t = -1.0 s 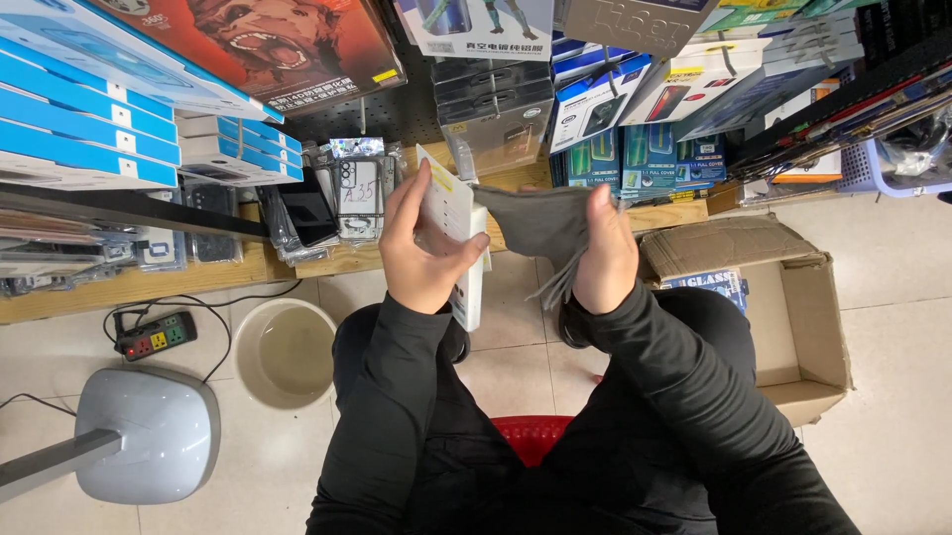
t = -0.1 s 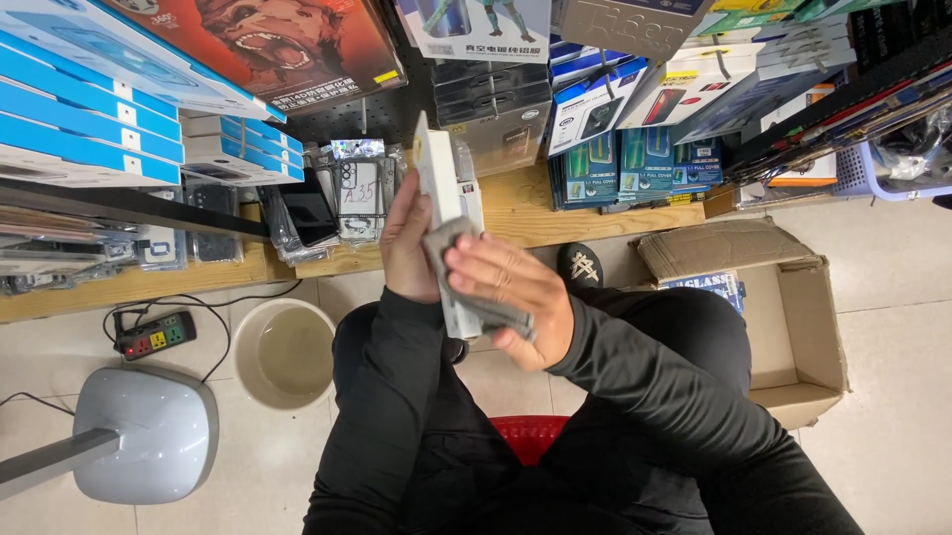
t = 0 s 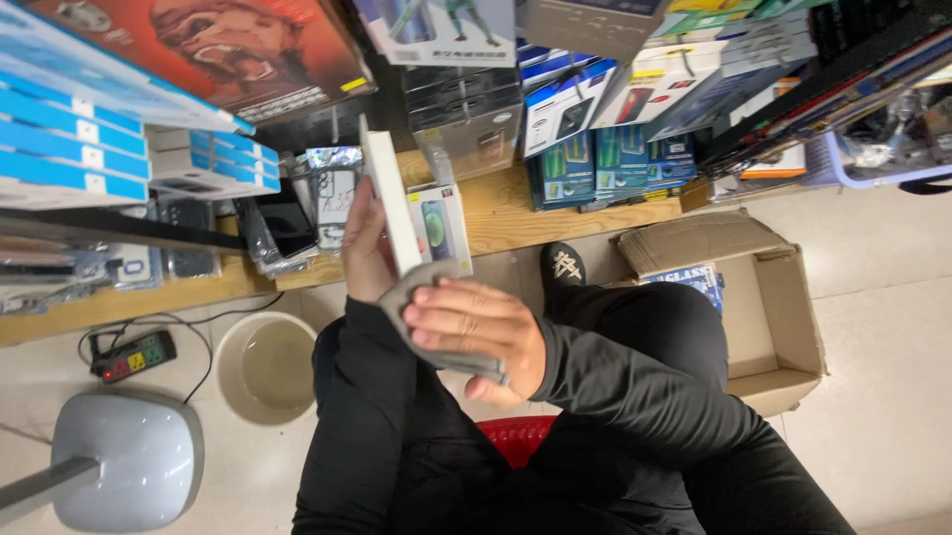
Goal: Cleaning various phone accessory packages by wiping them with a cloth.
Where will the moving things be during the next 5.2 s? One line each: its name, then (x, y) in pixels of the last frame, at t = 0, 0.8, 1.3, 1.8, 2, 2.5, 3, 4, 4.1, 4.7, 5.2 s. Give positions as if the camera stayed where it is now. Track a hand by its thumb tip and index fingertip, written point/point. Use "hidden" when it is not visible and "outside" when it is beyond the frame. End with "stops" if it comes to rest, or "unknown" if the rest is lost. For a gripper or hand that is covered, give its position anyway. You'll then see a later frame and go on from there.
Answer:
white screen protector box with blue phone picture: (396, 215) (472, 236) (410, 208) (474, 256) (414, 214) (412, 226) (448, 240) (460, 247) (486, 267) (361, 219) (446, 232)
gray cleaning cloth: (431, 315) (488, 215) (437, 312) (477, 223) (427, 308) (428, 315) (505, 192) (459, 229) (479, 207) (409, 310) (550, 195)
left hand: (378, 205)/(365, 180) (444, 199)/(423, 162) (372, 191)/(363, 169) (443, 211)/(424, 175) (375, 197)/(372, 172) (371, 200)/(424, 186) (413, 209)/(453, 187) (423, 245)/(443, 201) (451, 234)/(498, 212) (312, 214)/(386, 167) (411, 225)/(427, 195)
right hand: (468, 397)/(409, 339) (509, 271)/(466, 207) (479, 370)/(422, 321) (503, 283)/(462, 220) (463, 372)/(412, 320) (442, 388)/(406, 344) (532, 230)/(483, 163) (449, 292)/(437, 214) (468, 267)/(467, 181) (416, 395)/(376, 329) (612, 186)/(569, 166)

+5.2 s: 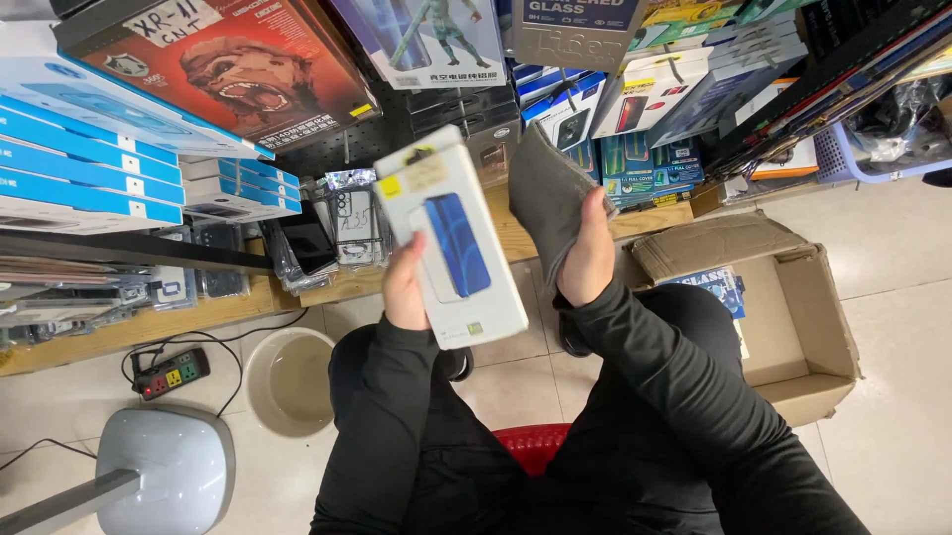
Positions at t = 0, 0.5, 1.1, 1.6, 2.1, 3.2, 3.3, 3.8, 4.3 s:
white screen protector box with blue phone picture: (451, 241) (424, 236) (498, 272) (396, 226) (485, 252) (434, 211) (407, 204) (452, 220) (366, 203)
gray cleaning cloth: (547, 201) (476, 293) (535, 213) (468, 322) (531, 212) (523, 229) (504, 246) (554, 202) (491, 255)
left hand: (418, 235)/(433, 207) (392, 217)/(424, 214) (478, 246)/(470, 200) (365, 223)/(373, 191) (474, 243)/(460, 207) (459, 238)/(451, 208) (430, 234)/(429, 206) (474, 252)/(467, 211) (399, 229)/(383, 197)
right hand: (604, 189)/(565, 173) (521, 350)/(454, 291) (562, 242)/(522, 178) (504, 359)/(447, 314) (564, 223)/(522, 174) (543, 237)/(511, 180) (518, 265)/(499, 201) (564, 230)/(558, 152) (503, 249)/(473, 215)

